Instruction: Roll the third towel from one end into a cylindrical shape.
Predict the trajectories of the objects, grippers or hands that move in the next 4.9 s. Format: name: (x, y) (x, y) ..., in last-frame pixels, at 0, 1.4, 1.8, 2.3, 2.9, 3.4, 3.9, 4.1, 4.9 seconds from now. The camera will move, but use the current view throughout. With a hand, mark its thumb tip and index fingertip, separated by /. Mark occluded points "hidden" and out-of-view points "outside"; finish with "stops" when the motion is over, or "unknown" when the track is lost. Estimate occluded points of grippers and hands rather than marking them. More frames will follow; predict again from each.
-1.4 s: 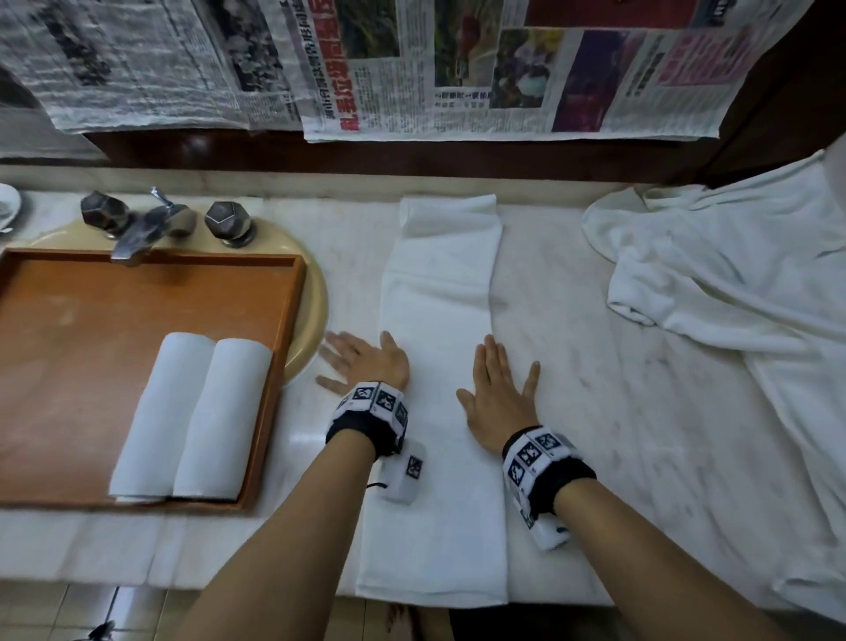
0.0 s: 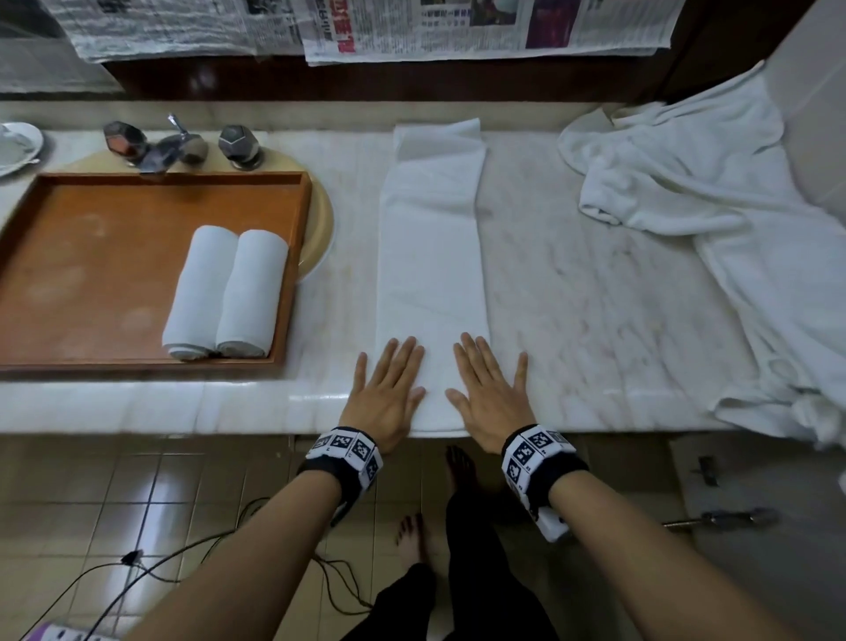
left hand: (418, 387)/(415, 349) (385, 397)/(385, 395) (385, 390)/(386, 388) (400, 398)/(393, 392) (392, 385)/(389, 378) (388, 377)/(395, 375) (397, 384)/(397, 376) (387, 382)/(396, 372) (399, 376)/(405, 374)
right hand: (450, 388)/(461, 343) (489, 395)/(486, 395) (491, 387)/(488, 389) (475, 421)/(475, 415) (480, 381)/(479, 377) (489, 382)/(476, 384) (482, 412)/(472, 399) (479, 386)/(467, 377) (464, 394)/(462, 391)

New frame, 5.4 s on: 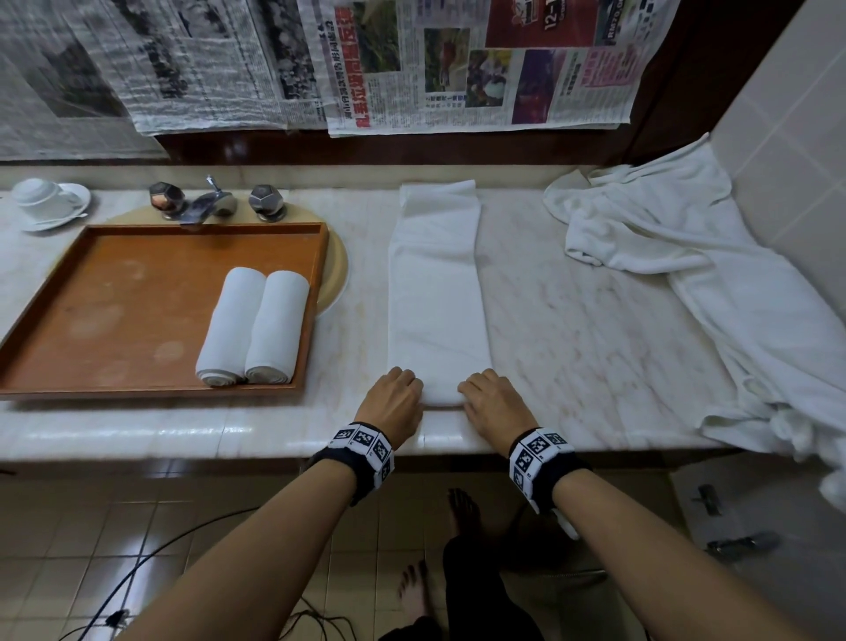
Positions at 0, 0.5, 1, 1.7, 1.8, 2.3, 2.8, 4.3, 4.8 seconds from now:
left hand: (412, 415)/(408, 409) (419, 399)/(418, 391) (420, 399)/(425, 398) (426, 406)/(430, 393) (427, 404)/(431, 394) (434, 405)/(437, 401) (415, 434)/(434, 414) (421, 407)/(441, 378) (432, 384)/(440, 379)
right hand: (477, 424)/(469, 411) (474, 401)/(469, 398) (467, 414)/(464, 410) (470, 406)/(460, 399) (469, 403)/(462, 399) (464, 446)/(458, 420) (470, 403)/(456, 388) (468, 411)/(454, 377) (460, 418)/(455, 381)

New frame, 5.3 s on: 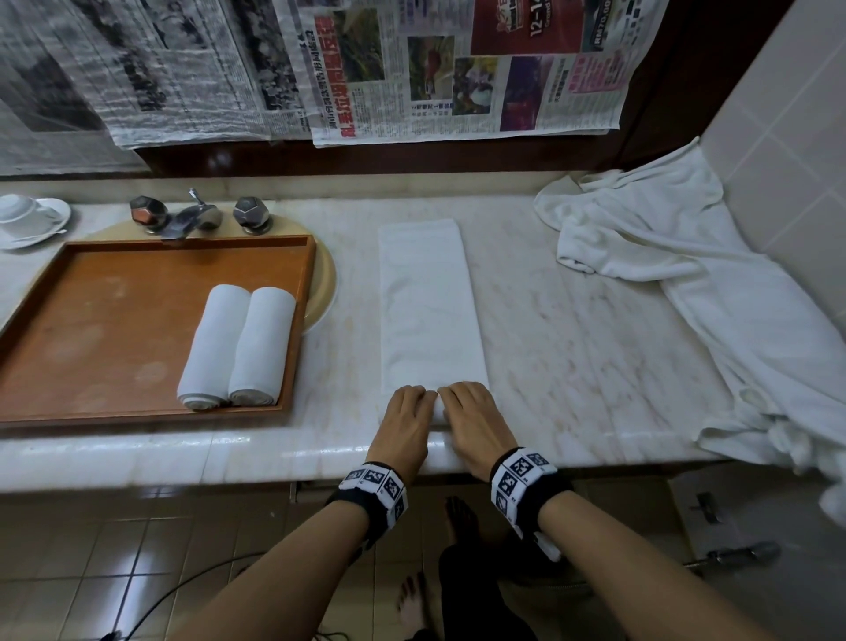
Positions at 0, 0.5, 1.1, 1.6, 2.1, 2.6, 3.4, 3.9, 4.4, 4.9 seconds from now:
left hand: (412, 439)/(431, 404) (416, 429)/(432, 395) (417, 433)/(432, 393) (420, 410)/(434, 389) (418, 420)/(430, 394) (417, 424)/(429, 386) (420, 401)/(430, 379) (416, 409)/(430, 367) (419, 379)/(428, 363) (421, 405)/(417, 353)
right hand: (454, 423)/(444, 400) (456, 407)/(438, 389) (459, 420)/(441, 396) (452, 421)/(443, 384) (446, 414)/(440, 379) (451, 391)/(435, 365) (449, 399)/(444, 364) (448, 371)/(437, 362) (454, 385)/(442, 364) (436, 342)/(430, 330)

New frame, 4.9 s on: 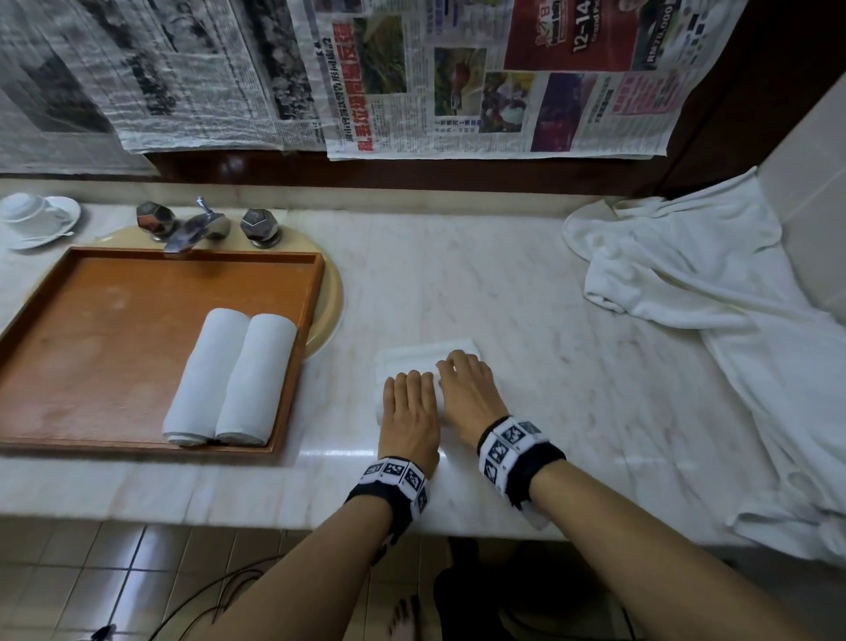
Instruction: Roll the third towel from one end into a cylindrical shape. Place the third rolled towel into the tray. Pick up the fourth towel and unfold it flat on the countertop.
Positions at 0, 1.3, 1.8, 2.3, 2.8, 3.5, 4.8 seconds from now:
white hand towel: (427, 366) (369, 336) (164, 358) (169, 369) (168, 369) (171, 369) hidden
left hand: (423, 452)/(423, 393) (370, 370)/(347, 324) (178, 351)/(154, 367) (174, 352)/(171, 383) (169, 355)/(174, 373) (170, 356)/(175, 374) outside
right hand: (444, 386)/(438, 370) (361, 364)/(363, 311) (242, 374)/(286, 345) (245, 376)/(289, 354) (207, 347)/(243, 294) (243, 355)/(289, 319) outside

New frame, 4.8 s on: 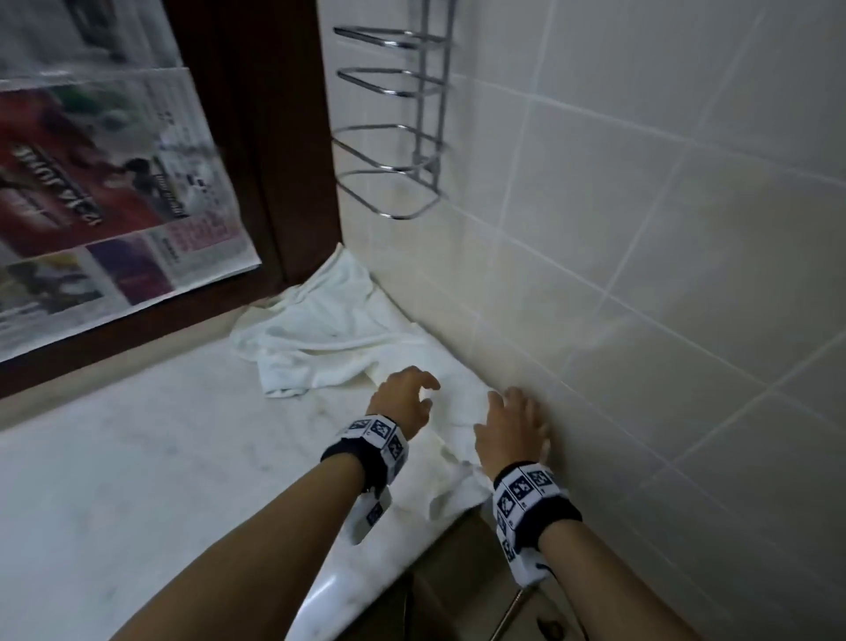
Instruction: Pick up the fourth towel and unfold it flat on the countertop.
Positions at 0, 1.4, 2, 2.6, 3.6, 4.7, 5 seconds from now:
white hand towel: (357, 354) (21, 307) outside outside (41, 292) (20, 312) outside
right hand: (476, 424)/(487, 397) outside unknown

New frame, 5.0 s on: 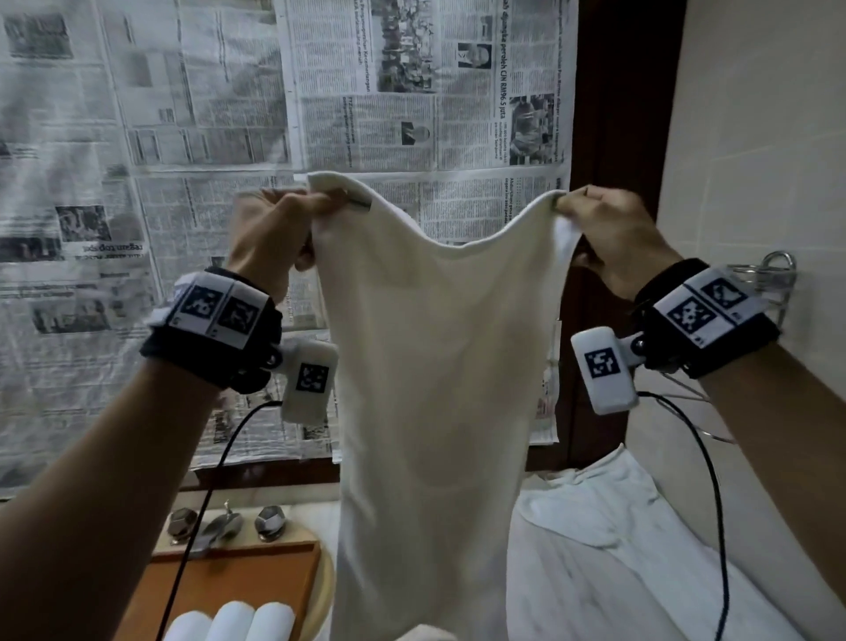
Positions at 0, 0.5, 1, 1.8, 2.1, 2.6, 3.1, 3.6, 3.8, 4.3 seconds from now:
white hand towel: (434, 430) (454, 498) outside outside outside outside outside outside outside outside
left hand: (344, 198)/(342, 212) (375, 331)/(375, 341) (413, 532)/(398, 526) outside/(363, 637) outside outside outside outside outside (456, 605)/(441, 587)
right hand: (557, 200)/(556, 210) (524, 327)/(530, 333) (496, 530)/(503, 517) outside/(566, 619) outside outside outside outside outside/(543, 638) (481, 615)/(487, 582)

